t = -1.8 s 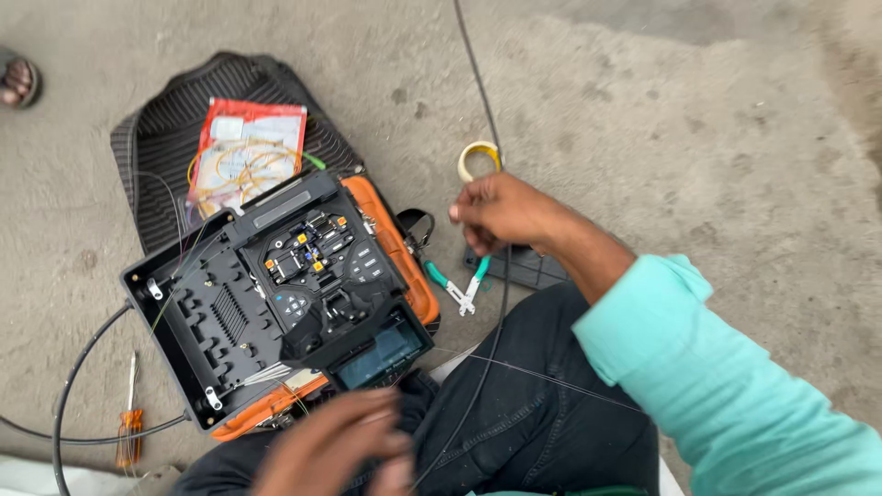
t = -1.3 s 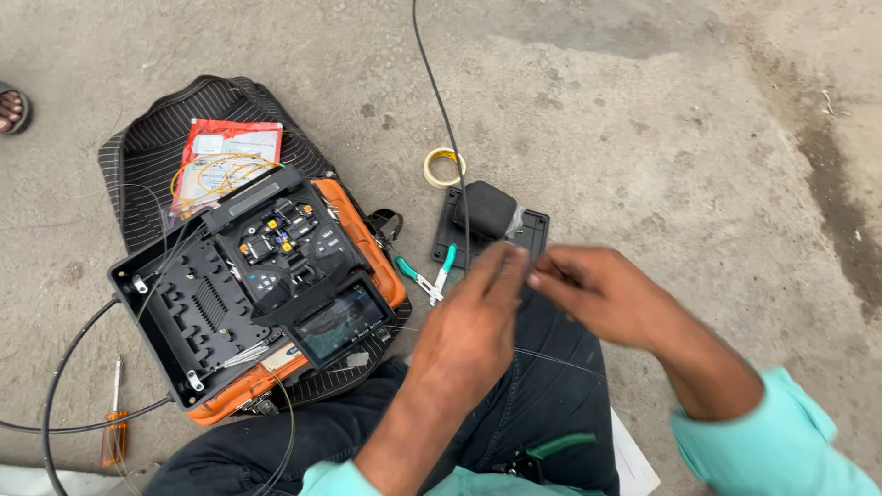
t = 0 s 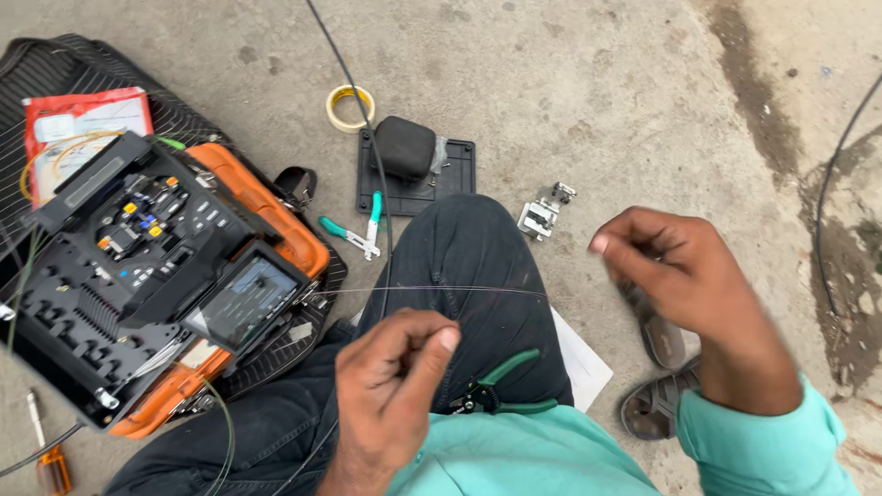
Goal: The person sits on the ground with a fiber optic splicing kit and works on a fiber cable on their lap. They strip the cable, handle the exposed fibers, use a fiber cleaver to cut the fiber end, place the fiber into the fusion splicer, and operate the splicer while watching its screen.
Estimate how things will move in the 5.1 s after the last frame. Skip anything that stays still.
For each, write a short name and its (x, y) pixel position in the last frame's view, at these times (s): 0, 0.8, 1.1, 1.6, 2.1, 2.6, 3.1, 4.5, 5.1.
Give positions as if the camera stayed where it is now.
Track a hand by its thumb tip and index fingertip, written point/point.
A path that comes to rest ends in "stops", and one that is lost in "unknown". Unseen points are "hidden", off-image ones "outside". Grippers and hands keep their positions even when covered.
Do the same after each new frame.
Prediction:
green-handled fiber stripper: (499, 391) (491, 349) (479, 367) (480, 354) (478, 347) (478, 347) (482, 349) (501, 382) (512, 380)
thin reddish optical fiber: (510, 299) (417, 368) (420, 385) (423, 378) (423, 372) (417, 375) (427, 375) (462, 371) (497, 348)
left hand: (448, 335)/(449, 331) (401, 390)/(397, 395) (405, 416)/(397, 427) (406, 417)/(399, 428) (403, 414)/(396, 426) (397, 410)/(393, 422) (416, 407)/(406, 395) (450, 398)/(443, 388) (470, 374)/(462, 366)
right hand: (590, 250)/(588, 260) (471, 373)/(448, 355) (452, 392)/(435, 367) (450, 381)/(435, 355) (451, 377)/(435, 349) (447, 376)/(438, 357) (448, 362)/(451, 355) (502, 404)/(480, 348) (528, 320)/(530, 315)

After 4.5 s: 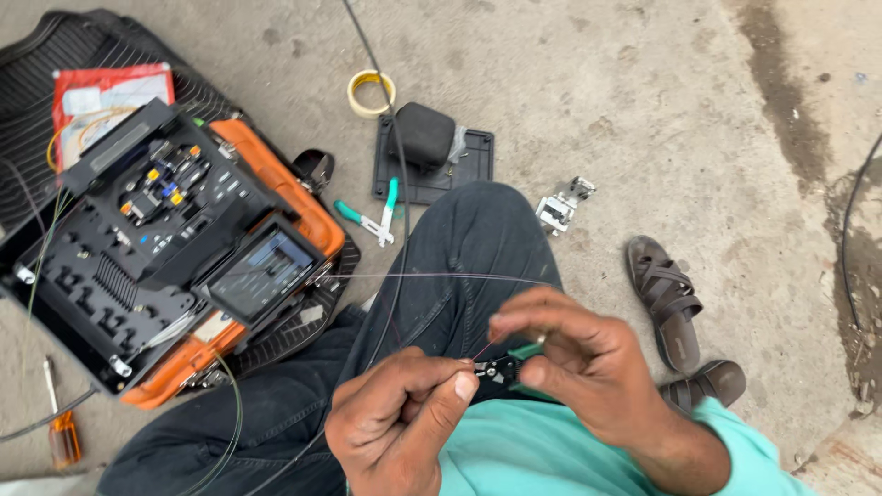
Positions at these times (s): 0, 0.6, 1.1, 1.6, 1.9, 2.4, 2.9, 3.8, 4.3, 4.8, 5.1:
silver fiber cleaver: (562, 208) (562, 208) (566, 208) (589, 201) (536, 272) (491, 305) (491, 308) (495, 312) (496, 318) (509, 301) (517, 302)
thin reddish optical fiber: (480, 351) (516, 330) (493, 318) (497, 312) (518, 346) (478, 353) (479, 348) hidden hidden hidden hidden
left hand: (466, 378)/(460, 368) (487, 357)/(479, 347) (454, 337)/(454, 331) (457, 336)/(446, 325) (494, 356)/(490, 343) (468, 364)/(460, 350) (471, 363)/(461, 348) (479, 367)/(474, 350) (474, 397)/(444, 283) (534, 395)/(492, 317) (532, 348)/(508, 280)
right hand: (519, 388)/(498, 330) (550, 304)/(552, 299) (534, 218)/(569, 198) (566, 230)/(583, 179) (554, 309)/(540, 227) (511, 347)/(491, 265) (510, 360)/(485, 268) (532, 322)/(489, 268) (498, 380)/(483, 274) (526, 375)/(499, 246) (502, 372)/(513, 235)

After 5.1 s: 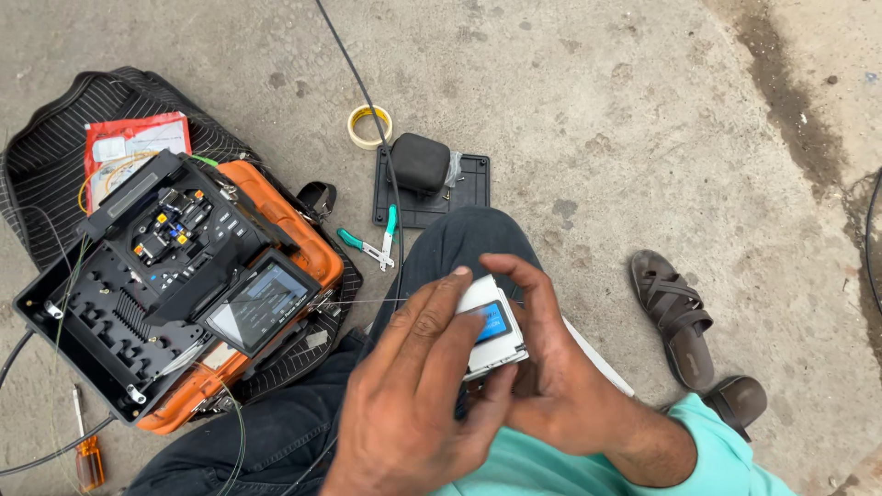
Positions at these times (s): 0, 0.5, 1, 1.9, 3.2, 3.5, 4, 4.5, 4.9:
silver fiber cleaver: (488, 328) (498, 308) (526, 299) (672, 315) (565, 214) stops
thin reddish optical fiber: hidden hidden (502, 343) hidden hidden hidden hidden (208, 184) (216, 187)
left hand: (504, 373)/(475, 309) (466, 302)/(445, 246) (487, 364)/(486, 336) (366, 280)/(365, 267) (336, 284)/(291, 235) (251, 235)/(240, 208) (62, 222)/(51, 198) (146, 207)/(144, 187) (158, 202)/(152, 190)
right hand: (482, 396)/(490, 262) (494, 374)/(505, 251) (549, 338)/(518, 258) (636, 331)/(659, 257) (345, 266)/(326, 245) (299, 218)/(288, 199) (190, 121)/(187, 119) (229, 186)/(218, 183) (237, 188)/(228, 184)

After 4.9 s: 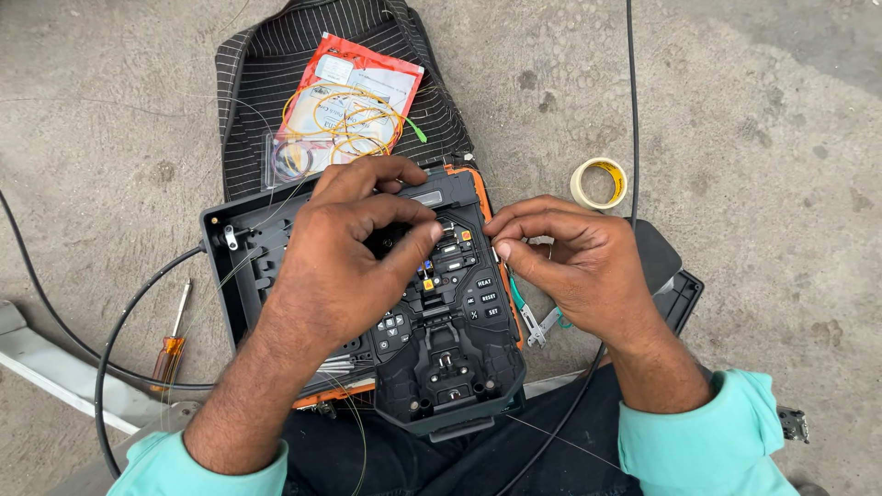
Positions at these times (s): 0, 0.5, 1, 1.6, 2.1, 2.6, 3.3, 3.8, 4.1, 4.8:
left hand: (427, 237)/(428, 218) (429, 231)/(428, 217) (429, 232)/(428, 218) (428, 231)/(430, 217) (430, 245)/(427, 229) (435, 267)/(430, 232) (416, 301)/(415, 261) (454, 294)/(448, 249) (454, 281)/(441, 267) (433, 233)/(435, 220)

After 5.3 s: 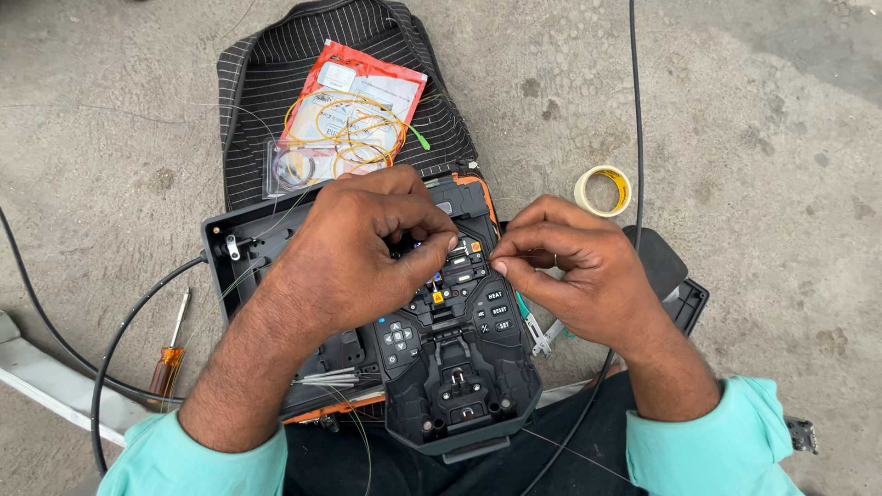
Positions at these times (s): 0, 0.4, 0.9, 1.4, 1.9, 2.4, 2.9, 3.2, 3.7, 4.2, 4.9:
black fusion splicer wind cover: (463, 395) (463, 395) (463, 395) (463, 395) (463, 395) (463, 395) (463, 395) (463, 395) (463, 395) (466, 370) (434, 279)
left hand: (443, 249)/(446, 235) (444, 251)/(443, 240) (454, 264)/(450, 247) (449, 314)/(443, 268) (449, 266)/(441, 249) (445, 257)/(439, 241) (445, 257)/(439, 241) (445, 259)/(439, 243) (457, 275)/(448, 254) (468, 414)/(471, 398) (408, 319)/(376, 240)
right hand: (501, 268)/(497, 255) (502, 270)/(498, 256) (504, 271)/(500, 257) (507, 268)/(506, 253) (506, 270)/(503, 256) (504, 269)/(502, 255) (503, 270)/(502, 254) (504, 268)/(502, 253) (505, 271)/(504, 256) (513, 265)/(508, 253) (529, 249)/(533, 218)

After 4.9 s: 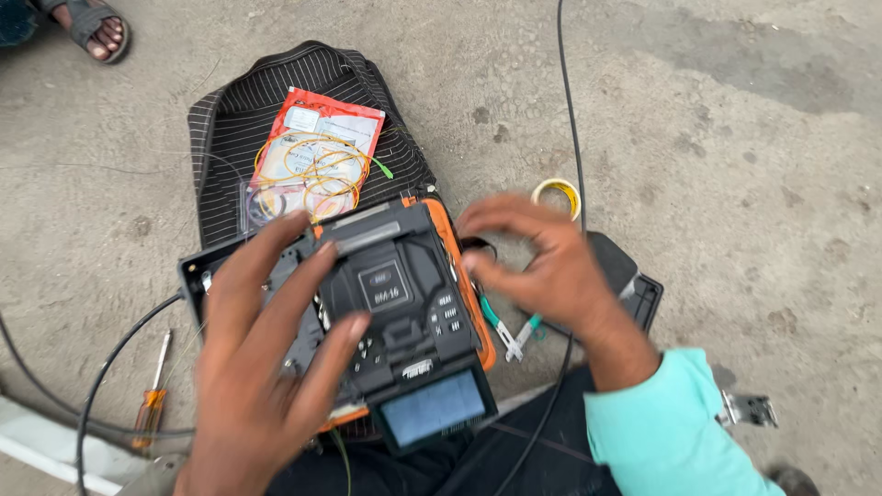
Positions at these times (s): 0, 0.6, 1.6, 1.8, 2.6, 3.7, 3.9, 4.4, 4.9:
left hand: (358, 324)/(322, 258) outside (297, 489)/(285, 466) (336, 429)/(315, 424) outside outside outside outside/(317, 487) outside
right hand: (470, 257)/(470, 229) outside outside outside outside (382, 471)/(347, 461) (405, 487)/(362, 492) (406, 456)/(389, 450) (367, 467)/(317, 457)

